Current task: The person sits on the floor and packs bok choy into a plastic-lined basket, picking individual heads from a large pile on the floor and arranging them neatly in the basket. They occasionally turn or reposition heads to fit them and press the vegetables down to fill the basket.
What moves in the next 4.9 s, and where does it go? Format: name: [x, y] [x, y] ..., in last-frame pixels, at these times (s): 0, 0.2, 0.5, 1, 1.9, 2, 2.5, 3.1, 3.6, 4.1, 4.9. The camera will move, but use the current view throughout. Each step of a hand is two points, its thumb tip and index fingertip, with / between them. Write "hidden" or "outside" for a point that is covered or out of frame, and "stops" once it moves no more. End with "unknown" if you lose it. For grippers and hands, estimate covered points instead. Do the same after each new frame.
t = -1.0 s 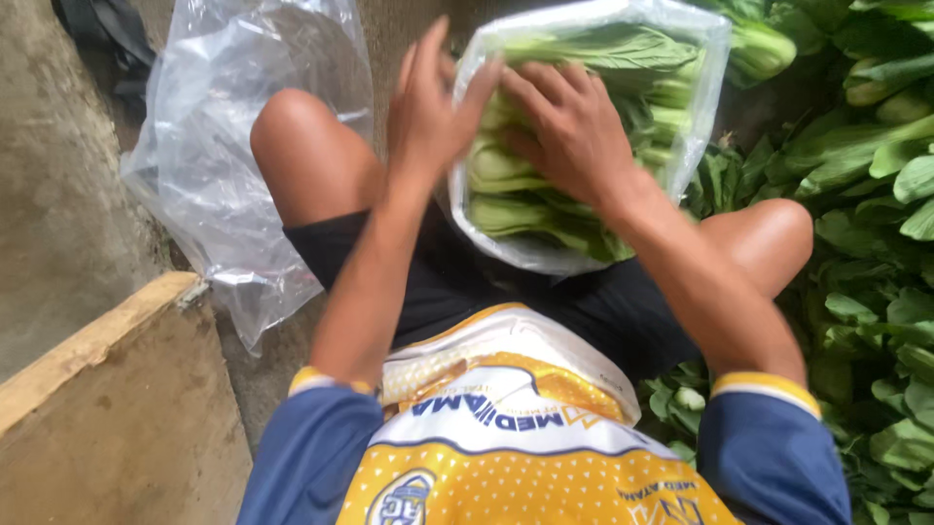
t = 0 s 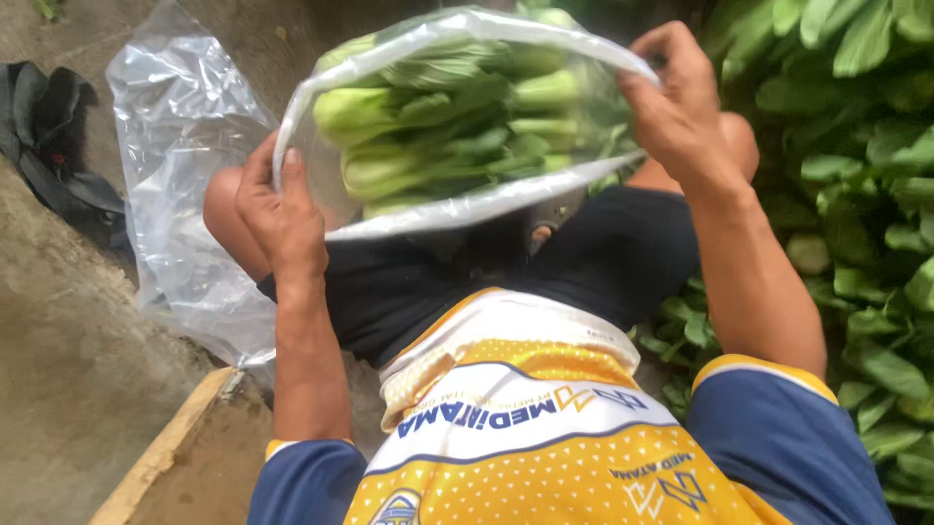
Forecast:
clear plastic bag of bok choy: [460, 124] [464, 137] [419, 149] [502, 177] stops
bok choy head: hidden hidden hidden [933, 353] [720, 317] [719, 299] [758, 329] [528, 245] [635, 292] [594, 322] [554, 273]
bok choy head with long leaf: hidden hidden hidden outside [916, 435] outside [888, 424] [594, 296] [705, 341] [665, 347] [542, 277]
small bok choy head: hidden hidden hidden [640, 385] [640, 385] [640, 385] [618, 372] [597, 360] [823, 394] [747, 371] [569, 303]
plump bok choy head: hidden hidden [758, 428] [758, 428] [758, 428] [758, 428] [758, 428] [758, 428] [758, 428] [758, 428] [745, 414]
left hand: [294, 156]/[291, 139] [326, 158]/[289, 150] [417, 279]/[419, 251] [557, 274]/[585, 242] [723, 358]/[748, 260] [732, 341]/[747, 262] [760, 417]/[794, 316] [547, 320]/[558, 224] [666, 355]/[667, 260] [609, 388]/[633, 307] [524, 331]/[519, 277]
right hand: [631, 72]/[635, 63] [610, 111]/[617, 83] [675, 201]/[705, 161] [926, 364]/outside [883, 439]/outside outside [899, 484]/outside [610, 332]/[634, 373] [770, 411]/[850, 356] [705, 410]/[768, 346] [772, 424]/[787, 438]

